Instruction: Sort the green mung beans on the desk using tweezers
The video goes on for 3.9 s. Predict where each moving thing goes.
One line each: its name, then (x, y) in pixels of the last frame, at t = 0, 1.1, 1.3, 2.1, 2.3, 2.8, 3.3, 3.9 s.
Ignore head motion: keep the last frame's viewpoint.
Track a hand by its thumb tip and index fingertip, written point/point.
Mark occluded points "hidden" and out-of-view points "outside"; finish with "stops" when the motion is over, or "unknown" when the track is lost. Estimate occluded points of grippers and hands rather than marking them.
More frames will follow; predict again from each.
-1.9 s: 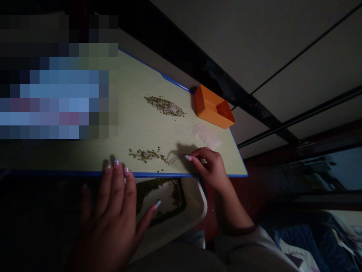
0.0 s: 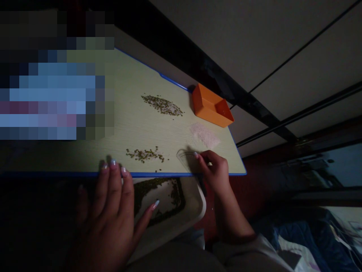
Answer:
clear curved plastic scraper: (188, 159) (175, 153) (172, 152) (197, 140) (191, 143) (175, 156) (172, 159) (169, 166)
right hand: (196, 157)/(197, 162) (182, 149)/(183, 153) (178, 148)/(180, 151) (202, 137)/(203, 142) (197, 140)/(197, 144) (183, 152)/(184, 154) (179, 155)/(180, 156) (173, 160)/(175, 161)

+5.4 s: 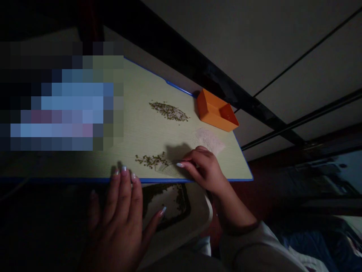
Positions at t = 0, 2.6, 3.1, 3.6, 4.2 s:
clear curved plastic scraper: (170, 168) (200, 137) (202, 137) (202, 155) (216, 157)
small scatter of green mung beans: (152, 161) (159, 146) stops
right hand: (180, 165)/(181, 167) (204, 133)/(204, 135) (207, 132)/(206, 134) (202, 150)/(204, 152) (216, 153)/(217, 153)

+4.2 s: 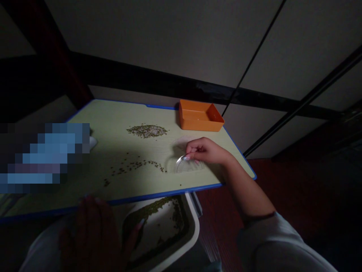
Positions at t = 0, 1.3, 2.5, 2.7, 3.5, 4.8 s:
clear curved plastic scraper: (187, 164) (185, 183) (105, 152) (94, 156) (121, 178) (123, 169)
small scatter of green mung beans: (134, 165) (134, 165) (134, 165) (134, 165) (142, 176) (139, 175)
left hand: (138, 221)/(103, 202) (139, 222)/(102, 202) (135, 225)/(104, 205) (137, 226)/(105, 206) (136, 227)/(102, 207) (131, 230)/(94, 209)
right hand: (184, 160)/(190, 159) (182, 183)/(192, 178) (103, 147)/(115, 146) (91, 150)/(105, 149) (116, 174)/(127, 170) (122, 163)/(136, 162)

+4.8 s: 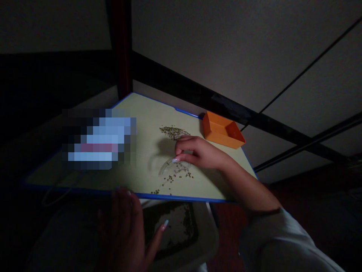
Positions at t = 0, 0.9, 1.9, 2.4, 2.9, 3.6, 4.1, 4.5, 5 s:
clear curved plastic scraper: (171, 167) (200, 180) (199, 177) (192, 179) (187, 179) (180, 183) (173, 183) (167, 184) (169, 188)
right hand: (172, 161)/(181, 162) (205, 175)/(210, 183) (202, 173)/(206, 180) (196, 173)/(200, 179) (190, 172)/(195, 178) (183, 177)/(188, 182) (177, 178)/(182, 182) (170, 178)/(174, 182) (168, 181)/(174, 186)

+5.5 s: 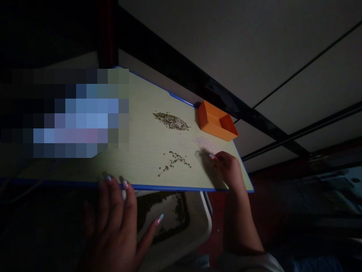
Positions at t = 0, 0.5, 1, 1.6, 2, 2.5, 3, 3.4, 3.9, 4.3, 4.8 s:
clear curved plastic scraper: (207, 159) (187, 160) (191, 164) (188, 164) (183, 167) (195, 172) (192, 172) (190, 173) (189, 172) (186, 170) (185, 171)
right hand: (211, 156)/(213, 163) (191, 154)/(194, 160) (196, 159)/(199, 164) (193, 159)/(197, 164) (187, 162)/(192, 167) (200, 167)/(203, 170) (197, 169)/(201, 173) (196, 169)/(199, 173) (194, 168)/(198, 172) (193, 166)/(196, 170) (191, 167)/(195, 171)

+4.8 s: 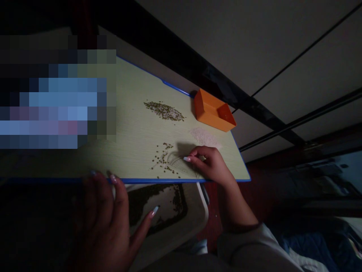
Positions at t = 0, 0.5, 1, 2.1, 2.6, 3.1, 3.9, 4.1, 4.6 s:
clear curved plastic scraper: (180, 163) (179, 164) (177, 167) (169, 168) (167, 175) (196, 168) (179, 166) (184, 164) (179, 157)
right hand: (186, 159)/(190, 163) (184, 160)/(189, 164) (182, 162)/(187, 165) (173, 161)/(178, 164) (172, 169)/(177, 173) (203, 163)/(205, 169) (187, 161)/(189, 166) (191, 159)/(193, 164) (186, 153)/(188, 159)

